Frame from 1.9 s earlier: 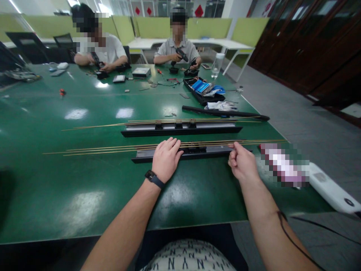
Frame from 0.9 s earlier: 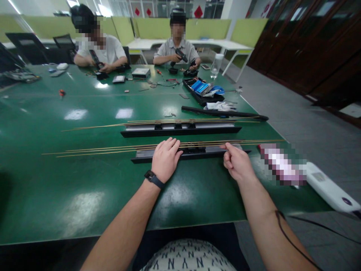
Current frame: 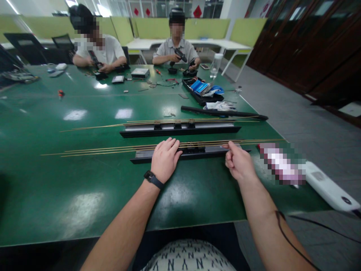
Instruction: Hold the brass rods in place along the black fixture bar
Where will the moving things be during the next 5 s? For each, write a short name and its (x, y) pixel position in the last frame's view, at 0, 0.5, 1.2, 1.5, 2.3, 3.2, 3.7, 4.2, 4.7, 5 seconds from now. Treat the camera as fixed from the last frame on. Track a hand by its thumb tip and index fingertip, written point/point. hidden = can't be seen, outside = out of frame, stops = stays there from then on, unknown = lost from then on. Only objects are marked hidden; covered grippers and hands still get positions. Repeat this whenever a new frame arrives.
long thin brass rod: (182, 146) (184, 146) (187, 146) (190, 146) (193, 145) (199, 145) (194, 146) stops

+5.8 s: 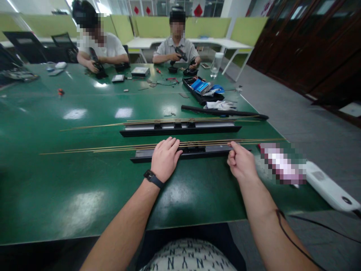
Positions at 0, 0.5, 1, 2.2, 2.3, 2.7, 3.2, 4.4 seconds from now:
long thin brass rod: (197, 145) (197, 145) (191, 145) (190, 145) (190, 145) (186, 146) (185, 146) (178, 148)
right hand: (230, 141)/(229, 145) (230, 141)/(228, 145) (223, 142)/(220, 146) (224, 142)/(221, 146) (225, 141)/(223, 146) (221, 143)/(218, 147) (223, 142)/(221, 147) (220, 142)/(217, 147)

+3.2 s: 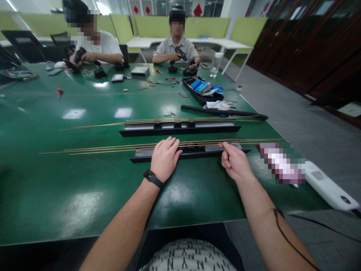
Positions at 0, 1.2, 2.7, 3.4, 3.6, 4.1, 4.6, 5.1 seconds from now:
long thin brass rod: (185, 145) (178, 147) (176, 147) (177, 147) (178, 147) (174, 147) (174, 147) (177, 147)

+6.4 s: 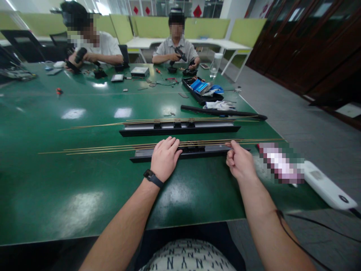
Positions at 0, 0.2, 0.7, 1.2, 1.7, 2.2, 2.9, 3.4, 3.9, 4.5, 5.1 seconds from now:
long thin brass rod: (184, 145) (183, 145) (186, 145) (186, 145) (188, 145) (189, 145) (189, 144) (192, 144) (193, 144) stops

